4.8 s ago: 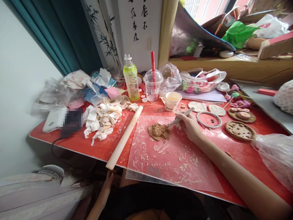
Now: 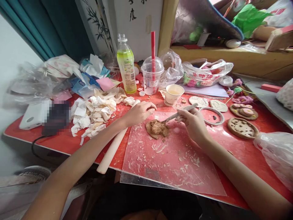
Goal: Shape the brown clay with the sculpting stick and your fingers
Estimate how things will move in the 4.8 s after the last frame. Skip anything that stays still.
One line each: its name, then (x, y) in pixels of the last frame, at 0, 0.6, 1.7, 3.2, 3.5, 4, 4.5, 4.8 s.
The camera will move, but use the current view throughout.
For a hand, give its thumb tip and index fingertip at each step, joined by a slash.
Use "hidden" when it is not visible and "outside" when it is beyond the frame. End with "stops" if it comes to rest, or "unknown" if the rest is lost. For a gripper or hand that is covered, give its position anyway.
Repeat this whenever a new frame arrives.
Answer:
gray sculpting stick: (179, 114) (173, 116) (174, 116) (176, 116) (180, 114) (173, 117) stops

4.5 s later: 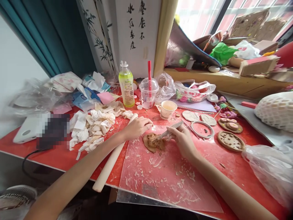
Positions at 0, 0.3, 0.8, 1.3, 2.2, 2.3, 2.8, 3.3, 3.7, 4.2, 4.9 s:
gray sculpting stick: (170, 130) (168, 131) (170, 129) (174, 128) (175, 126) (176, 127) (175, 127) (173, 126) (172, 127) (170, 129) (169, 128)
left hand: (152, 124)/(153, 128) (152, 125)/(152, 129) (152, 126)/(152, 129) (153, 127)/(153, 130) (159, 140)/(162, 129) (158, 137)/(161, 129) (153, 128)/(159, 126) (154, 129)/(159, 128) stops
right hand: (169, 126)/(171, 129) (168, 126)/(170, 129) (169, 125)/(169, 128) (173, 124)/(175, 127) (174, 123)/(176, 125) (175, 123)/(176, 125) (172, 124)/(173, 126) (172, 124)/(174, 126) (171, 124)/(173, 126) stops

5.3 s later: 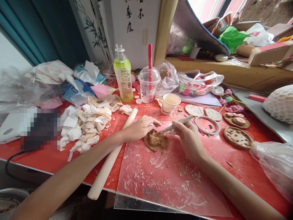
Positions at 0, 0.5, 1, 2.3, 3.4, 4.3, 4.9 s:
gray sculpting stick: (175, 125) (183, 125) (176, 128) (181, 127) (176, 131) (179, 131) (182, 129)
right hand: (175, 121)/(176, 124) (178, 121)/(181, 124) (176, 123)/(179, 126) (177, 124)/(180, 128) (174, 129)/(175, 132) (176, 127)/(179, 131) (177, 127)/(180, 131)

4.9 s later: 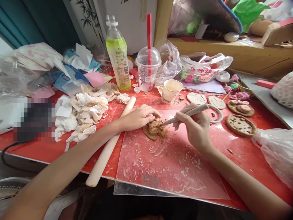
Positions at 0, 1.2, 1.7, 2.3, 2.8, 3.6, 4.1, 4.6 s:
gray sculpting stick: (184, 116) (193, 109) (194, 109) (190, 109) (191, 108) (189, 106) (190, 107) (192, 102)
lump of brown clay: (155, 129) hidden (164, 129) (162, 127) (161, 126) (164, 123) (165, 122) (166, 119)
left hand: (156, 118)/(161, 119) (171, 139)/(179, 129) (170, 133)/(170, 131) (161, 131)/(164, 121) (151, 132)/(169, 120) (174, 131)/(159, 109) (170, 121)/(169, 113) (174, 121)/(176, 117)
right hand: (178, 114)/(181, 118) (198, 104)/(202, 108) (195, 104)/(198, 107) (193, 104)/(195, 107) (193, 102)/(196, 105) (195, 101)/(197, 103) (197, 102)/(198, 105) (200, 99)/(201, 102)

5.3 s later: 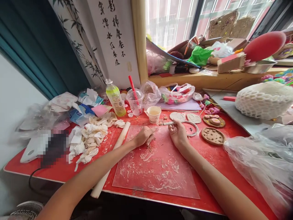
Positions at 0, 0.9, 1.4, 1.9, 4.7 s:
left hand: (158, 129)/(148, 143) (151, 137)/(146, 135) (152, 136)/(149, 139) (155, 138)/(154, 131) (166, 137)/(167, 125)

